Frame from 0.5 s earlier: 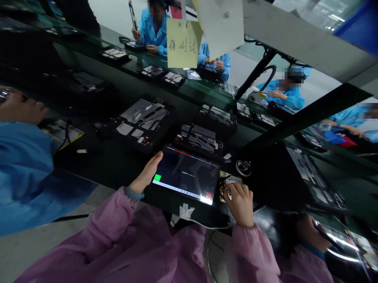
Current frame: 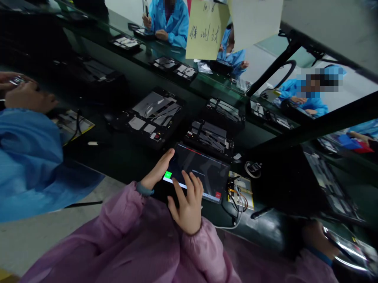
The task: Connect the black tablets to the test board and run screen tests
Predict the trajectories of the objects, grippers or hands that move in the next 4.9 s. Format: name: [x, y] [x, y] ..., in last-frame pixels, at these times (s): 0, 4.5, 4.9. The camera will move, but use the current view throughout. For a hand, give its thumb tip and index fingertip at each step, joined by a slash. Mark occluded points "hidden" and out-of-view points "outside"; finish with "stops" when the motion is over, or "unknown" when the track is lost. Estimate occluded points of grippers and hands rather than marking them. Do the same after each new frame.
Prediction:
black tablet: [197, 173] [187, 174] [188, 174]
right hand: [170, 194]/[171, 179] [225, 215]/[224, 204] [219, 214]/[219, 201]

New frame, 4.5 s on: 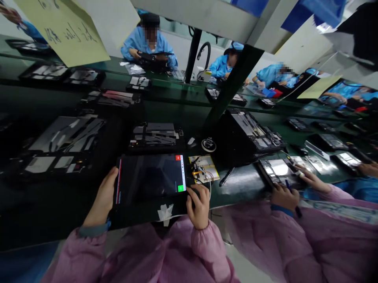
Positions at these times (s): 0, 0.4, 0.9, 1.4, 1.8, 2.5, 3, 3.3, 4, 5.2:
orange ribbon cable: [199, 172] [199, 172] [199, 172] [202, 173] [204, 175] [213, 178] [207, 179] [208, 179] hidden [204, 176]
right hand: [191, 197]/[186, 188] [185, 199]/[181, 189] [205, 164]/[201, 161] [215, 173]/[207, 169] [218, 183]/[214, 180] [216, 183]/[213, 184] [210, 189]/[208, 191] [219, 170]/[213, 171] [193, 168]/[193, 166] [183, 176]/[186, 165]

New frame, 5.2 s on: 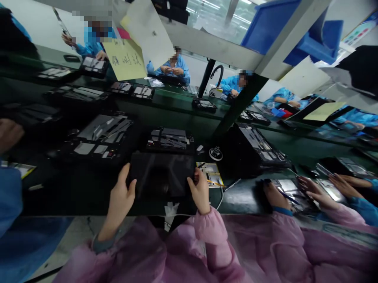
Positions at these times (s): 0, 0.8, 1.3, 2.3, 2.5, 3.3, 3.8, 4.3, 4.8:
black tablet: [162, 175] [166, 178] [164, 184] [185, 116] [165, 116] stops
black tablet: [169, 139] [169, 139] [169, 139] [169, 139] [169, 139] [171, 139] [164, 176] [157, 180] [162, 176]
left hand: [136, 178]/[129, 164] [136, 188]/[143, 180] [143, 184]/[134, 167] [170, 161]/[172, 160] [166, 160]/[167, 160] [154, 146]/[150, 140] [134, 186]/[129, 180] [173, 198]/[171, 180] [137, 200]/[135, 183]
right hand: [191, 177]/[195, 168] [175, 191]/[183, 168] [171, 201]/[169, 176] [194, 125]/[195, 116] [216, 142]/[216, 134] [188, 149]/[192, 141] [189, 190]/[194, 177] [171, 181]/[169, 174] [191, 184]/[188, 177]

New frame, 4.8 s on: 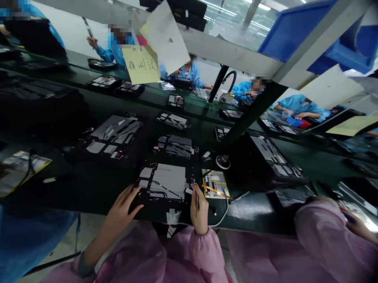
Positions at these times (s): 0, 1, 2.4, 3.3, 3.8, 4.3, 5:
black tablet: [166, 182] [168, 192] [174, 184] [165, 183] stops
orange ribbon cable: [214, 191] [214, 191] [214, 191] [206, 189] stops
left hand: [139, 204]/[139, 186] [145, 170]/[143, 171] [208, 185]/[208, 184] [197, 181]/[199, 181] [197, 184]/[201, 185] stops

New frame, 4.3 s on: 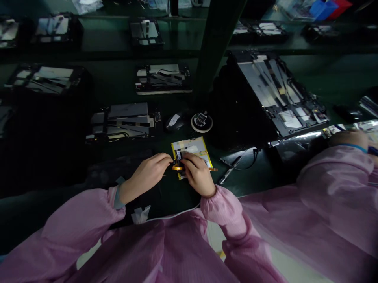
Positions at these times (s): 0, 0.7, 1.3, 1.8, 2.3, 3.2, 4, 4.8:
orange ribbon cable: [178, 168] [176, 167] [173, 168] [194, 176] [179, 187] [173, 178] [173, 176] [172, 174]
left hand: [168, 165]/[174, 163] [169, 165]/[176, 163] [169, 164]/[177, 161] [182, 187]/[188, 184] [172, 195]/[177, 194] [168, 180]/[170, 182] [168, 182]/[173, 177] [169, 180]/[171, 180]
right hand: [187, 167]/[178, 161] [181, 170]/[175, 163] [180, 171]/[174, 163] [212, 173]/[208, 169] [185, 184]/[186, 185] [177, 178]/[172, 179] stops

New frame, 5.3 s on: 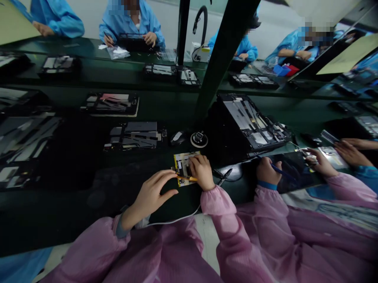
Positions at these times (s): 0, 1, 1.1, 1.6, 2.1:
black tablet: [127, 181] [119, 186] [116, 187] [106, 188] [105, 188]
left hand: [175, 188]/[176, 177] [80, 192]/[84, 179] [77, 194]/[82, 180] [50, 199]/[64, 186] [64, 190]/[73, 175]
right hand: [193, 162]/[189, 158] [126, 194]/[122, 184] [130, 180]/[125, 170] [130, 203]/[129, 185] [116, 220]/[110, 204]

